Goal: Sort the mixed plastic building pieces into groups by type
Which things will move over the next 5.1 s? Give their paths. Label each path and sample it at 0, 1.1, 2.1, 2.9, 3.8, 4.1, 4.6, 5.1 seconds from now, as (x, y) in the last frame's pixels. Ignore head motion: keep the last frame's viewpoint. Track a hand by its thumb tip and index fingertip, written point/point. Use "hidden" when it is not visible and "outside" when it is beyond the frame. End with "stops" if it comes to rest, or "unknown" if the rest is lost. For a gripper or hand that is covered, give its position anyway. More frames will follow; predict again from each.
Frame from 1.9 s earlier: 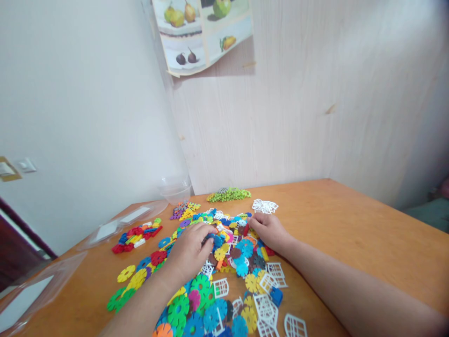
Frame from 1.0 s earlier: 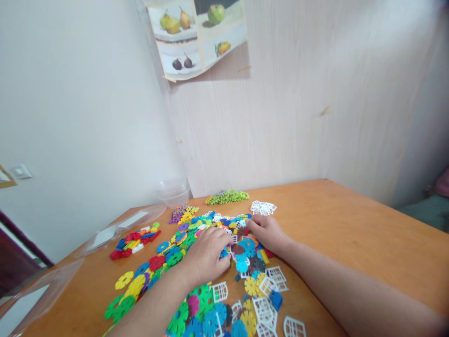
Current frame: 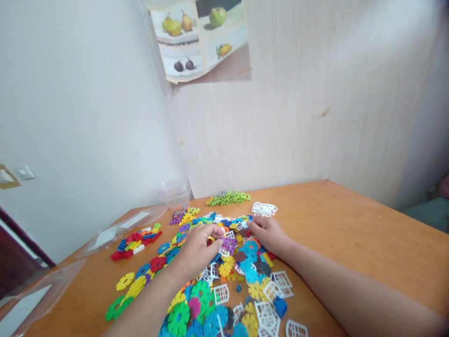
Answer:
purple plastic branch piece: (229, 244) (177, 213) (180, 211) hidden (181, 209) stops
left hand: (222, 239)/(224, 238) (173, 213)/(172, 210) (177, 216)/(176, 217) unknown

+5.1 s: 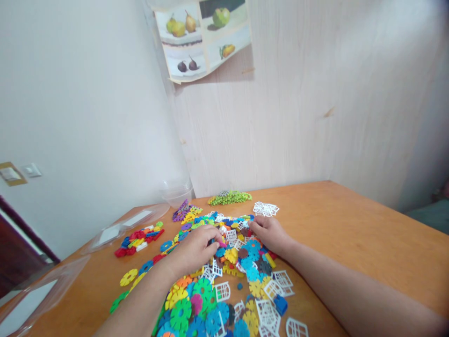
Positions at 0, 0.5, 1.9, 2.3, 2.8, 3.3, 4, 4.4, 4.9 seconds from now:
yellow plastic branch piece: hidden hidden (186, 213) (175, 213) (183, 211) (187, 214) (187, 214) (187, 214) hidden
yellow plastic branch piece: hidden hidden hidden hidden hidden hidden (240, 254) (241, 251) (210, 215)
left hand: (216, 245)/(223, 247) (238, 284)/(246, 283) (184, 215)/(187, 211) (172, 210)/(172, 209) (179, 206)/(180, 208) (179, 209)/(180, 211) (226, 250)/(239, 250) (232, 249)/(238, 250) (206, 215)/(206, 215)

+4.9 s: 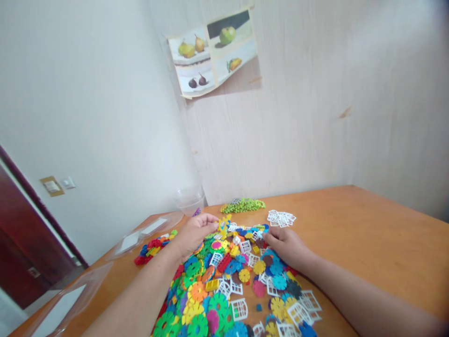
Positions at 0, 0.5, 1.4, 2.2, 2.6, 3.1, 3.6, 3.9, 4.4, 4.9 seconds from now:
yellow plastic branch piece: (224, 225) (193, 217) (200, 221) stops
left hand: (220, 225)/(219, 224) (190, 211)/(189, 215) (202, 217)/(198, 217) (212, 234)/(204, 240) (215, 226)/(213, 232) (235, 218)/(234, 222) (244, 234)/(242, 238) (249, 246)/(251, 240) (199, 216)/(205, 222) unknown

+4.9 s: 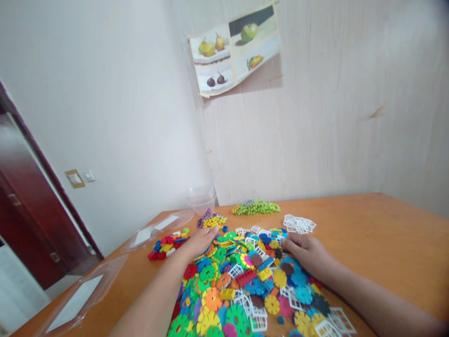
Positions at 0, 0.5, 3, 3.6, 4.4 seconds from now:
small building brick: hidden hidden hidden (211, 254) (170, 237)

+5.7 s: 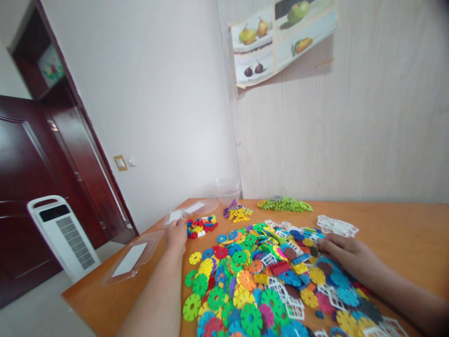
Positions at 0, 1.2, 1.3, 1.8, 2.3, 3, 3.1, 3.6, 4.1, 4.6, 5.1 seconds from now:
right hand: (318, 243)/(321, 254) (318, 242)/(322, 255) (318, 242)/(323, 255) (318, 242)/(324, 256) (317, 243)/(320, 254) (317, 242)/(320, 255) (318, 243)/(321, 255) (317, 242)/(325, 257) (317, 241)/(328, 256) (317, 239)/(328, 255) (309, 245)/(310, 253)

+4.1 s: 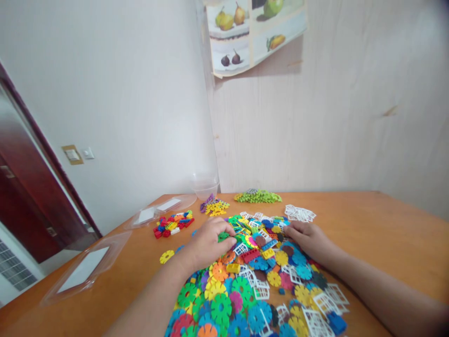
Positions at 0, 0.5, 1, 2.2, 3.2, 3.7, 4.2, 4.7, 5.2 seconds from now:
long red building brick: (249, 254) (249, 254) (251, 248) (176, 220) hidden hidden hidden hidden hidden
long red building brick: (251, 258) (251, 258) (251, 258) (251, 258) (256, 259) (242, 237) (203, 226) (174, 217) hidden
left hand: (234, 240)/(235, 239) (241, 261)/(249, 255) (241, 248)/(246, 250) (174, 221)/(175, 220) (249, 258)/(251, 254) (233, 240)/(235, 238) unknown
right hand: (284, 228)/(292, 240) (284, 227)/(292, 239) (277, 233)/(277, 239) (277, 236)/(283, 249) stops

